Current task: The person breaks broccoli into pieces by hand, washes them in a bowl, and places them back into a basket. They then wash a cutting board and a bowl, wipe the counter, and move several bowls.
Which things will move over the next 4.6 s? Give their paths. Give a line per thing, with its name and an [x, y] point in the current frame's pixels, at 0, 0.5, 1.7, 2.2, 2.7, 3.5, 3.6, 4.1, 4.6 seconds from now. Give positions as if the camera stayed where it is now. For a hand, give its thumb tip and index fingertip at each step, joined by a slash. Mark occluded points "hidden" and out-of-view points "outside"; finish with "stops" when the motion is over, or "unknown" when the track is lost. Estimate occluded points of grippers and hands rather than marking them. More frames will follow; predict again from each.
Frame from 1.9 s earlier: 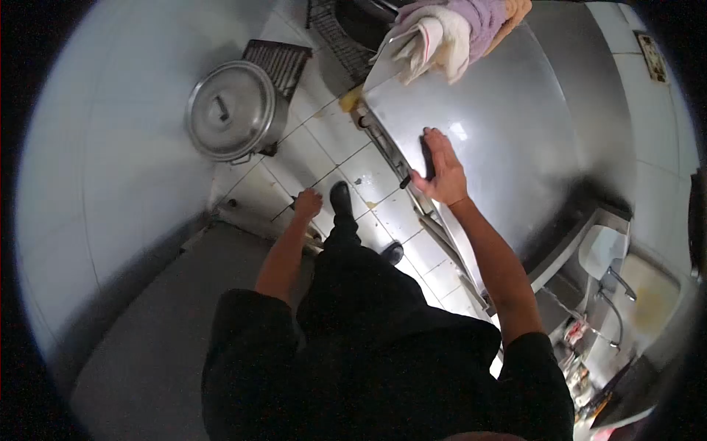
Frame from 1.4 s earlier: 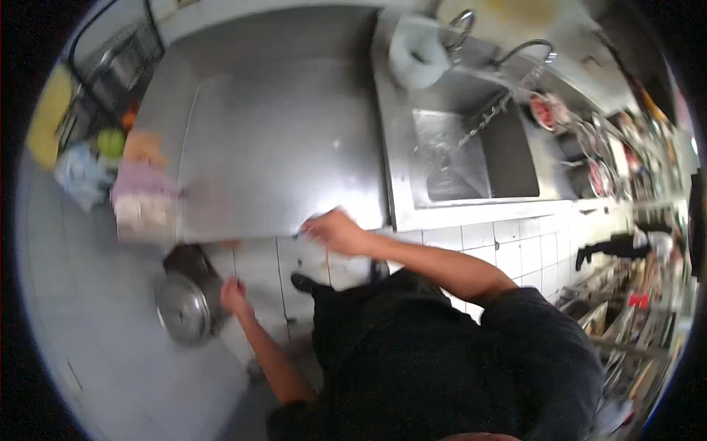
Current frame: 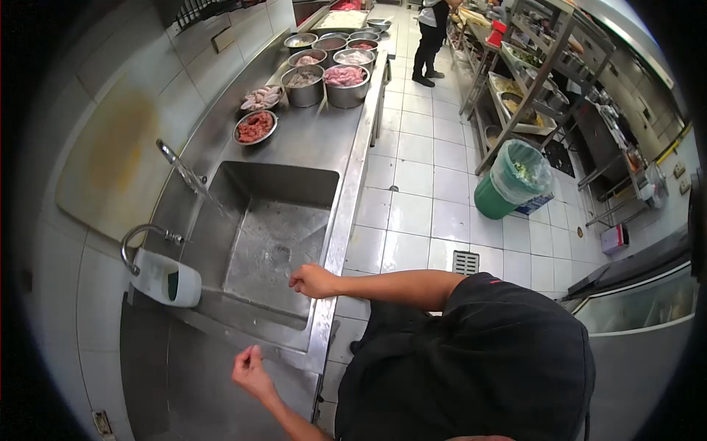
left hand: [254, 348]/[251, 348] [262, 232]/[262, 234] [259, 309]/[261, 310] [374, 433]/[378, 429] [355, 435]/[363, 438] [355, 343]/[356, 345] [361, 302]/[363, 302] [401, 166]/[394, 167] [436, 83]/[432, 85]
right hand: [298, 286]/[291, 284] [231, 228]/[225, 227] [196, 183]/[198, 179] [256, 216]/[256, 216] [342, 225]/[333, 221] [477, 253]/[478, 253] [472, 229]/[473, 229] [466, 160]/[464, 163] [504, 211]/[506, 212]

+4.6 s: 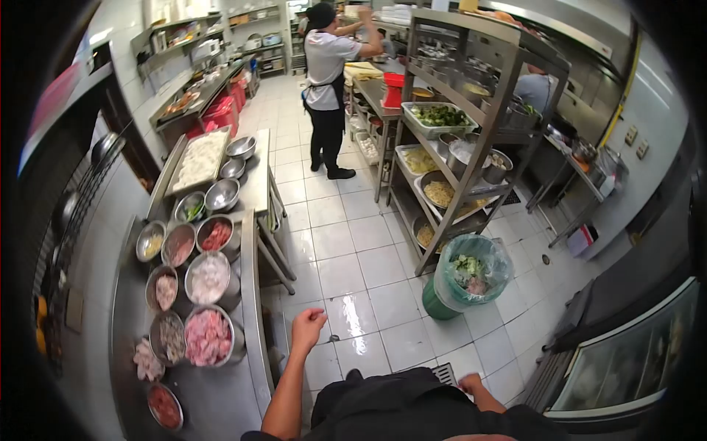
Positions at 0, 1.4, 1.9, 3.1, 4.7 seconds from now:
pink cloth: hidden hidden [395, 79] [395, 79] [352, 68]
left hand: [326, 317]/[323, 313] [305, 185]/[301, 187] [298, 174]/[295, 176] [295, 120]/[292, 123] [292, 108]/[292, 111]
right hand: [458, 384]/[461, 385] [400, 214]/[399, 217] [377, 156]/[379, 159] [376, 71]/[380, 70] [359, 61]/[360, 62]

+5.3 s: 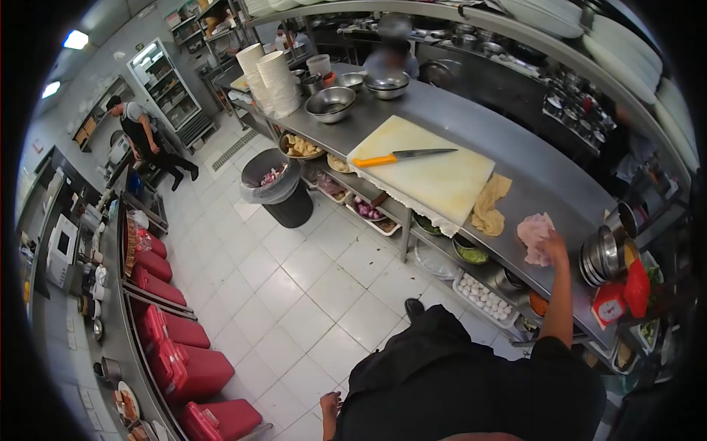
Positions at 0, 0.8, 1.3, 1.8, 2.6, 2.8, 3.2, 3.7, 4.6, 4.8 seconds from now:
pink cloth: [535, 237] [502, 155] [473, 129] [442, 105] [413, 100] [385, 96] [344, 111] [251, 154] [317, 87] [317, 87]
left hand: [341, 392]/[339, 392] [307, 306]/[301, 309] unknown
right hand: [541, 244]/[546, 232] [502, 156]/[503, 153] unknown

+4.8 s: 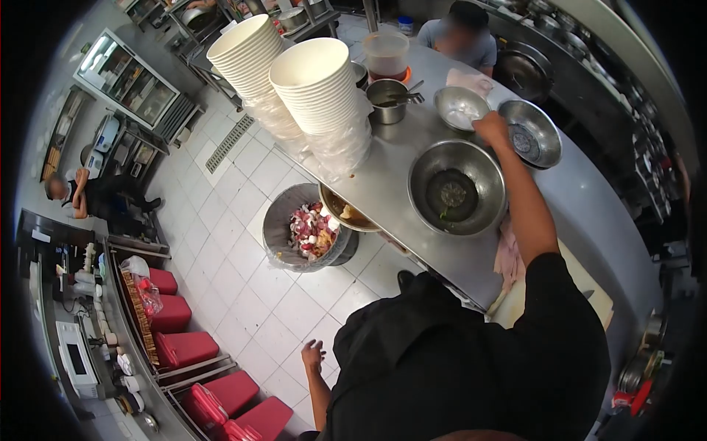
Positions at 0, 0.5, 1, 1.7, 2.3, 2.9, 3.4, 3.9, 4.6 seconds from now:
small steel bowl with sauce residue: hidden hidden hidden [306, 40] [333, 43] [390, 39] [361, 29] [345, 50] [466, 98]
left hand: [321, 342]/[315, 340] [322, 357]/[318, 356] [305, 356]/[299, 354] [340, 377]/[336, 378] [312, 366]/[309, 367] [320, 361]/[315, 360] [313, 345]/[307, 344] [327, 367]/[323, 368] [320, 353]/[316, 353]
right hand: [480, 123]/[484, 125] [479, 110]/[477, 114] [446, 75]/[451, 73] [357, 62]/[359, 61] [359, 50]/[356, 44] [414, 44]/[415, 42] [392, 30]/[396, 25] [364, 50]/[364, 47] [490, 86]/[492, 86]

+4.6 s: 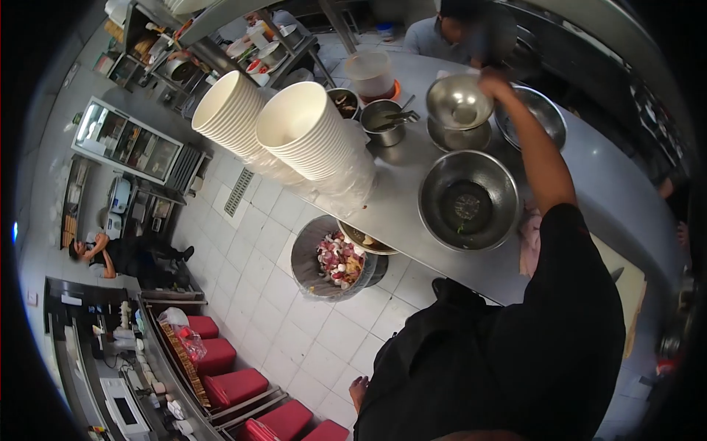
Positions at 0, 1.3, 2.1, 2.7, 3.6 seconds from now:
large steel mixing bowl: [468, 200] [514, 216] [515, 433] hidden hidden
steel colander bowl: [538, 116] [524, 118] [622, 360] outside hidden
small steel bowl with sauce residue: [460, 101] [539, 129] [617, 409] outside hidden
left hand: [365, 376]/[362, 376] [443, 237]/[437, 233] [408, 369]/[418, 349] [575, 433]/[587, 419] unknown
right hand: [480, 82]/[483, 81] [550, 150]/[549, 149] [602, 411]/[600, 411] outside unknown

